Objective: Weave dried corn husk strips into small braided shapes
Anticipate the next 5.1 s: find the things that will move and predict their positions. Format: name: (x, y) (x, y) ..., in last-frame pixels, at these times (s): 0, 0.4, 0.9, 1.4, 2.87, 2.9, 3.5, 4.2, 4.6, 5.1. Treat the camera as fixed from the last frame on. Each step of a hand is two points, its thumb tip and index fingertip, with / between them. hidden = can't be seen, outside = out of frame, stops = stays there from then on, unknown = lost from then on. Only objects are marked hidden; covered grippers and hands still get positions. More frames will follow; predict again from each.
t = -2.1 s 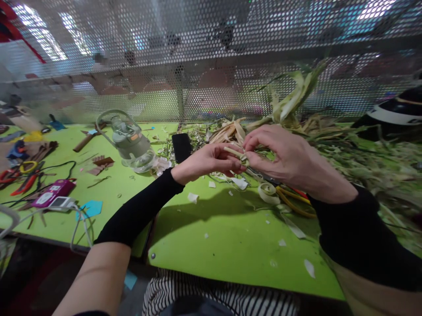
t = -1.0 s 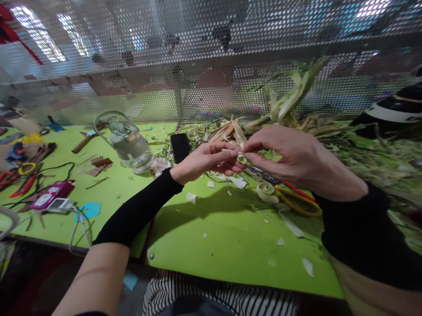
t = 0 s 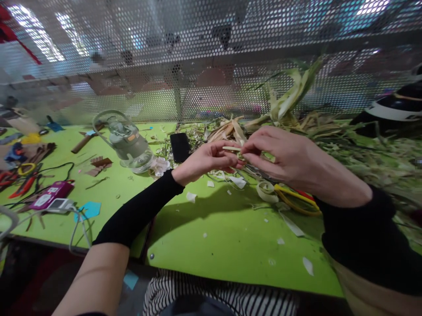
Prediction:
small woven corn husk strip piece: (238, 154) (237, 156) (236, 151) (236, 144) (233, 136) (234, 136) (231, 141) (229, 146) (235, 140) (230, 139)
left hand: (239, 160)/(242, 150) (241, 160)/(241, 156) (239, 157)/(238, 156) (237, 150)/(232, 139) (236, 143)/(231, 138) (236, 142)/(230, 138) (239, 150)/(231, 141) (239, 153)/(234, 142) (233, 140)/(232, 137) (230, 139)/(227, 142)
right hand: (244, 153)/(240, 158) (242, 157)/(238, 161) (241, 154)/(240, 155) (233, 131)/(238, 145) (235, 128)/(237, 131) (236, 127)/(238, 132) (232, 130)/(235, 141) (232, 131)/(232, 142) (239, 129)/(241, 135) (230, 136)/(227, 135)

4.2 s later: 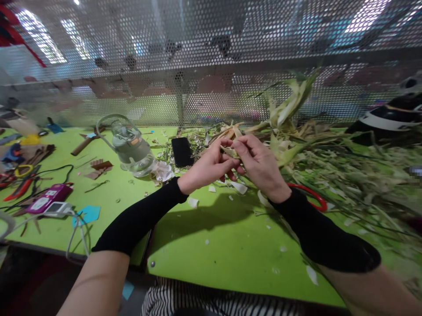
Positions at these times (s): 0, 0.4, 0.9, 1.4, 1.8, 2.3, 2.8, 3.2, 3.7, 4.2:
small woven corn husk strip piece: (231, 152) (238, 147) (233, 146) (233, 147) (238, 151) (238, 160) (241, 184) (234, 181) (233, 180) (238, 188)
left hand: (241, 159)/(237, 148) (236, 146)/(235, 143) (232, 145)/(229, 148) (239, 153)/(233, 155) (244, 157)/(239, 152) (247, 161)/(232, 163) (254, 187)/(239, 187) (247, 186)/(236, 184) (243, 184)/(232, 182) (253, 198)/(238, 199)
right hand: (235, 138)/(235, 148) (242, 136)/(243, 142) (233, 143)/(230, 141) (231, 144)/(227, 146) (239, 140)/(238, 143) (239, 158)/(238, 156) (242, 183)/(236, 180) (235, 176)/(234, 176) (236, 178)/(232, 176) (237, 179)/(235, 183)

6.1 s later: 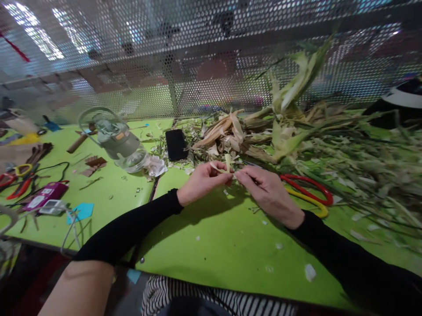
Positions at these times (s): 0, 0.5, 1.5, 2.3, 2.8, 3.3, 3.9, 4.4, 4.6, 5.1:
left hand: (238, 175)/(229, 174) (237, 175)/(233, 176) (235, 169)/(226, 173) (240, 181)/(231, 176) (239, 184)/(230, 181) (239, 183)/(233, 181) (230, 168)/(224, 168) (231, 172)/(231, 172) (235, 175)/(229, 174) (224, 165)/(225, 165)
right hand: (233, 172)/(248, 188) (234, 167)/(235, 173) (228, 175)/(235, 185) (230, 173)/(241, 190) (230, 171)/(247, 186) (235, 164)/(248, 181) (234, 165)/(236, 174) (228, 178)/(228, 177) (232, 175)/(234, 181) (239, 163)/(246, 177)

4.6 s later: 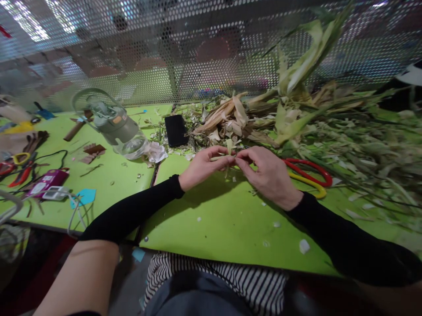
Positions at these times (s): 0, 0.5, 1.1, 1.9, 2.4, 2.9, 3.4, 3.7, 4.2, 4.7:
small woven corn husk strip piece: (229, 155) (227, 148) (230, 156) (234, 157) (234, 165) (231, 151) (237, 150) (239, 134) (243, 107) (235, 138)
left hand: (238, 158)/(232, 158) (227, 148)/(227, 149) (239, 159)/(235, 161) (237, 160)/(231, 159) (240, 162)/(235, 164) (228, 154)/(234, 145) (242, 154)/(235, 152) (241, 137)/(239, 136) (243, 104)/(238, 109) (234, 136)/(229, 141)
right hand: (234, 159)/(236, 165) (243, 146)/(249, 160) (229, 166)/(244, 179) (233, 154)/(234, 158) (237, 150)/(240, 159) (237, 151)/(230, 160) (237, 155)/(234, 164) (237, 142)/(240, 155) (233, 117)/(245, 133) (231, 144)/(238, 155)

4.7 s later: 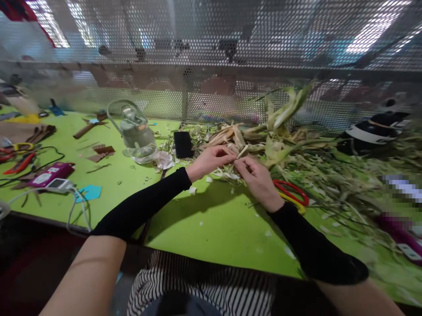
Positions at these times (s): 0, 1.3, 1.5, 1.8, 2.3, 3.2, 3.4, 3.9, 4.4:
small woven corn husk strip piece: (237, 156) (234, 167) (234, 164) (232, 162) (233, 163) (235, 166) (233, 166) stops
left hand: (238, 155)/(233, 158) (237, 167)/(232, 166) (235, 166)/(231, 165) (233, 166)/(231, 166) (235, 168)/(230, 169) (231, 168)/(238, 168) (232, 166)/(233, 165) (232, 164)/(231, 167) (231, 167)/(228, 165)
right hand: (234, 160)/(238, 171) (233, 164)/(236, 170) (231, 167)/(233, 174) (233, 166)/(235, 178) (233, 167)/(237, 179) (244, 156)/(241, 164) (239, 159)/(237, 168) (238, 160)/(238, 169) (230, 166)/(233, 177)

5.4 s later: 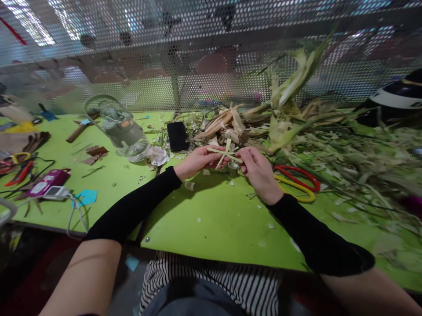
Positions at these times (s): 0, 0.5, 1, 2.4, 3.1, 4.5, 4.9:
left hand: (223, 154)/(225, 151) (228, 154)/(227, 149) (226, 155)/(225, 152) (235, 152)/(228, 154) (232, 153)/(227, 150) (237, 156)/(232, 153) (234, 156)/(230, 149)
right hand: (239, 146)/(237, 158) (220, 162)/(225, 170) (223, 160)/(231, 173) (231, 159)/(236, 174) (236, 148)/(236, 159) (230, 156)/(236, 173) (234, 156)/(236, 154)

